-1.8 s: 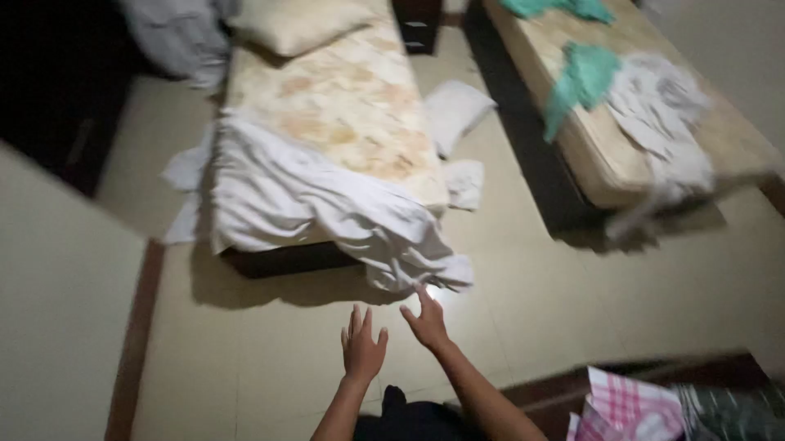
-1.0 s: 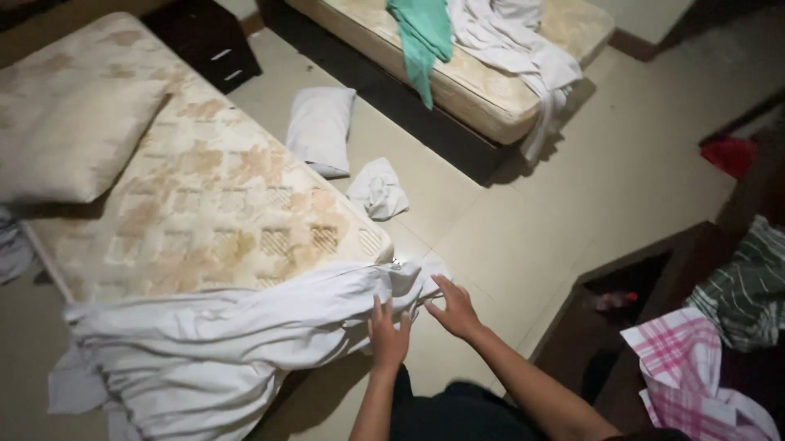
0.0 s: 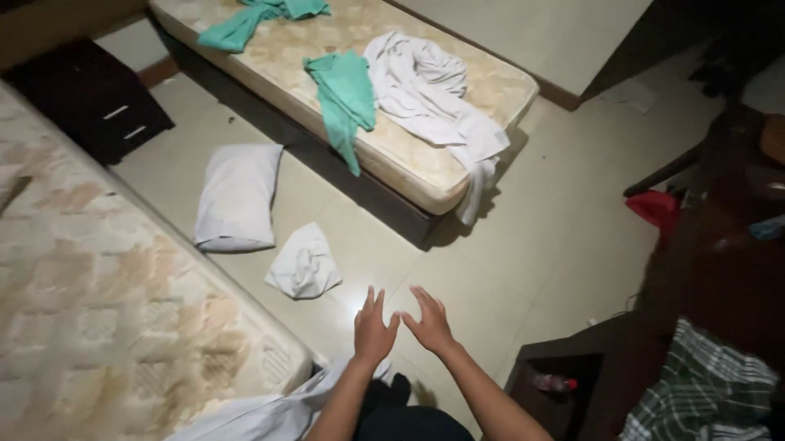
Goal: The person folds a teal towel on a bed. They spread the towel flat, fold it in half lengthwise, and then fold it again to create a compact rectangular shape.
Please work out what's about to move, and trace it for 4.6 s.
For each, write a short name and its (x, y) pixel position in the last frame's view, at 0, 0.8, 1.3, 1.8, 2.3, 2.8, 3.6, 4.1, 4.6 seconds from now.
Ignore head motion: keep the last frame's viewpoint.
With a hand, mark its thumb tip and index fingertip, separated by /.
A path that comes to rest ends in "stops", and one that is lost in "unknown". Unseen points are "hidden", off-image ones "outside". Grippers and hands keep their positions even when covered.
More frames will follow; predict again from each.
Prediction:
teal towel: (342, 97) (342, 97) (342, 97) (342, 97) (342, 97) (342, 97) (337, 54) (328, 18) (312, 50)
left hand: (396, 314)/(382, 291) (404, 300)/(388, 281) (384, 292)/(369, 273) (363, 191)/(352, 177) (321, 110)/(314, 99) (309, 88)/(320, 70) (331, 36)/(333, 30) (358, 16)/(364, 10) (321, 99)/(326, 98)
right hand: (401, 314)/(410, 288) (420, 300)/(422, 276) (425, 272)/(430, 249) (395, 199)/(399, 176) (342, 99)/(345, 81) (337, 86)/(345, 61) (325, 90)/(339, 83) (371, 49)/(379, 37) (352, 94)/(361, 82)

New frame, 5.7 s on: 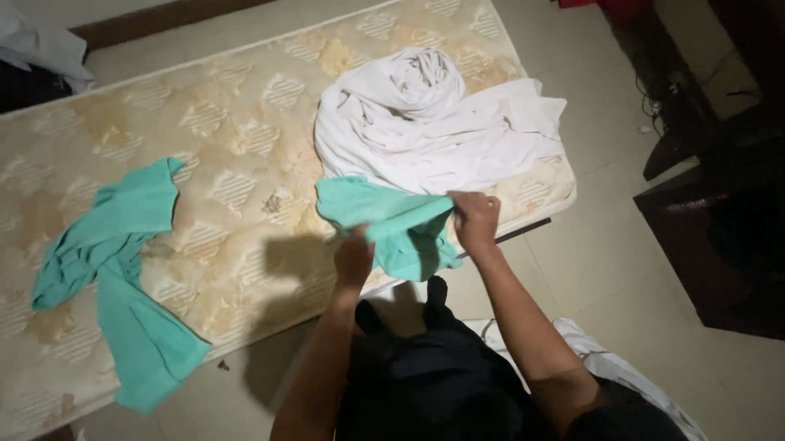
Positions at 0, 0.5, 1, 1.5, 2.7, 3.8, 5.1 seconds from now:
teal towel: (395, 223) (399, 230) (336, 246) (327, 252) (331, 226) (299, 222) (274, 301)
left hand: (375, 242)/(363, 234) (327, 231)/(328, 203) (257, 266)/(253, 261) (303, 314)/(296, 308) (329, 259)/(324, 261) (206, 243)/(199, 228) (146, 372)/(166, 370)
right hand: (457, 209)/(447, 195) (342, 243)/(341, 199) (308, 231)/(288, 219) (345, 278)/(315, 265) (333, 272)/(323, 246) (310, 185)/(291, 168) (208, 343)/(190, 326)

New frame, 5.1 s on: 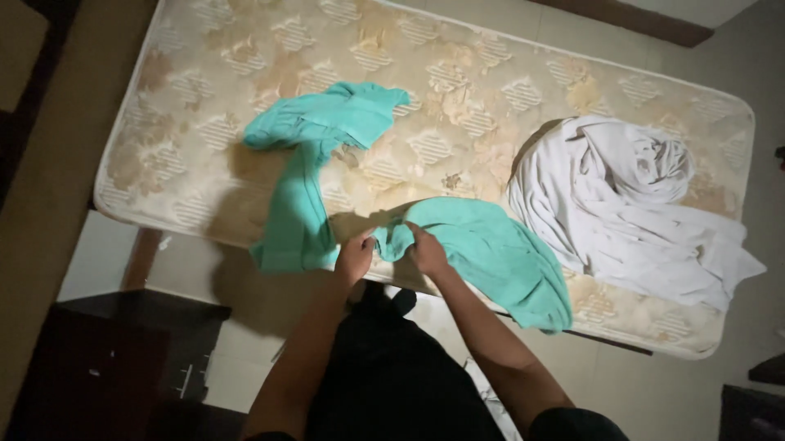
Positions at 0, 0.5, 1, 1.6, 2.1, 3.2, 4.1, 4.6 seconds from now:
teal towel: (485, 254) (487, 256) (473, 238) (473, 238) (473, 238) (473, 238) (479, 250) (518, 249)
teal towel: (313, 149) (313, 149) (313, 149) (317, 168) (320, 209) (195, 62) stops
left hand: (375, 238)/(379, 245) (363, 247)/(352, 231) (334, 237)/(323, 212) (309, 215)/(303, 164) (308, 240)/(310, 229) (326, 221)/(328, 191) (383, 283)/(381, 267) (422, 226)/(414, 216)
right hand: (414, 247)/(405, 223) (387, 262)/(393, 218) (353, 247)/(359, 207) (337, 184)/(340, 160) (321, 271)/(326, 248) (333, 219)/(349, 189) (387, 286)/(391, 270) (449, 251)/(450, 240)

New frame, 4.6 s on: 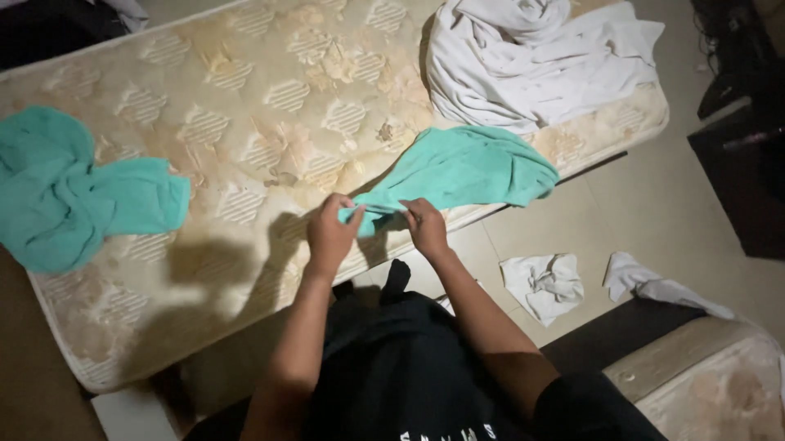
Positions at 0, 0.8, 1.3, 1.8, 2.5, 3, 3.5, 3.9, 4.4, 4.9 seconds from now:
teal towel: (460, 172) (413, 156) (412, 172) (402, 180) (382, 200) (403, 202) (350, 198) (357, 206) (301, 196) (299, 199)
left hand: (363, 211)/(350, 207) (244, 146)/(230, 141) (327, 224)/(320, 229) (287, 239)/(288, 232) (289, 284)/(280, 276) (294, 281)/(301, 289) (180, 234)/(179, 236) (196, 233)/(195, 230) (137, 176)/(127, 171) (118, 192)/(112, 190)
right hand: (403, 213)/(398, 203) (399, 192)/(392, 172) (322, 248)/(320, 237) (295, 261)/(282, 238) (264, 232)/(251, 230) (311, 234)/(314, 230) (272, 207)/(277, 203) (299, 205)/(287, 191) (307, 131)/(289, 116) (331, 110)/(312, 97)

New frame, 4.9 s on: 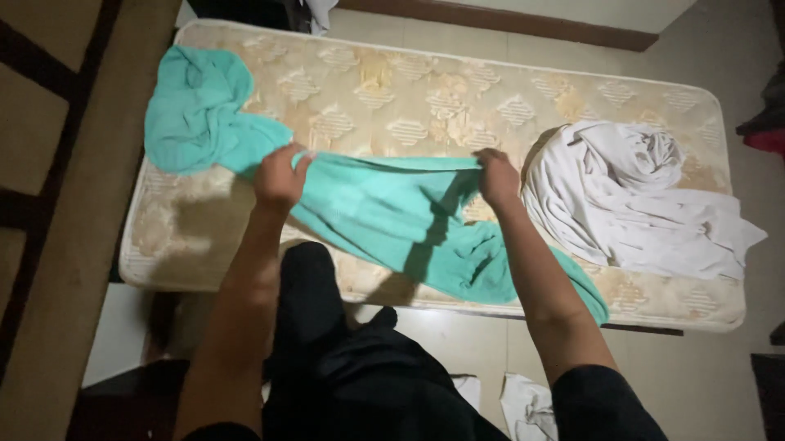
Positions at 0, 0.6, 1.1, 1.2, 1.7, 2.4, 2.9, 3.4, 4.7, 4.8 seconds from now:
teal towel: (423, 227) (432, 237) (441, 198) (439, 193) (424, 166) (423, 175) (426, 182) (433, 202) (466, 188) (466, 188)
left hand: (311, 155)/(306, 151) (342, 166)/(338, 167) (332, 129)/(326, 127) (330, 127)/(324, 127) (316, 99)/(304, 83) (315, 120)/(300, 103) (326, 188)/(324, 190) (312, 190)/(320, 196) (474, 296)/(467, 281) (479, 293)/(477, 275)
right hand: (484, 171)/(474, 155) (492, 169)/(481, 142) (465, 120)/(457, 100) (460, 111)/(452, 92) (418, 77)/(413, 56) (379, 116)/(373, 95) (351, 216)/(344, 183) (351, 241)/(357, 216) (536, 317)/(541, 290) (530, 305)/(537, 276)

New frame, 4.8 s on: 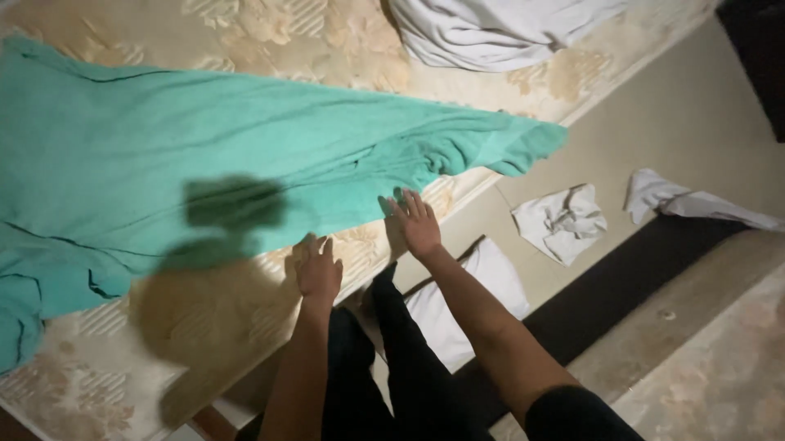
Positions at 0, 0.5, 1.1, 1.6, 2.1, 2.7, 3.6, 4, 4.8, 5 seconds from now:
teal towel: (239, 159) (268, 171) (272, 182) (278, 182) (265, 165) (258, 148) (258, 148) (258, 148) (201, 162) (197, 159)
left hand: (340, 261)/(329, 240) (347, 250)/(343, 228) (330, 294)/(319, 283) (319, 292)/(309, 279) (316, 307)/(310, 284) (339, 289)/(327, 279) (140, 192)/(105, 172) (115, 145)/(71, 137) (122, 178)/(84, 167) (110, 175)/(74, 165)
right hand: (402, 229)/(389, 198) (393, 227)/(394, 218) (435, 249)/(433, 240) (472, 275)/(473, 271) (443, 307)/(442, 300) (426, 296)/(425, 279) (228, 215)/(186, 187) (138, 166)/(101, 139) (27, 82)/outside (15, 88)/outside

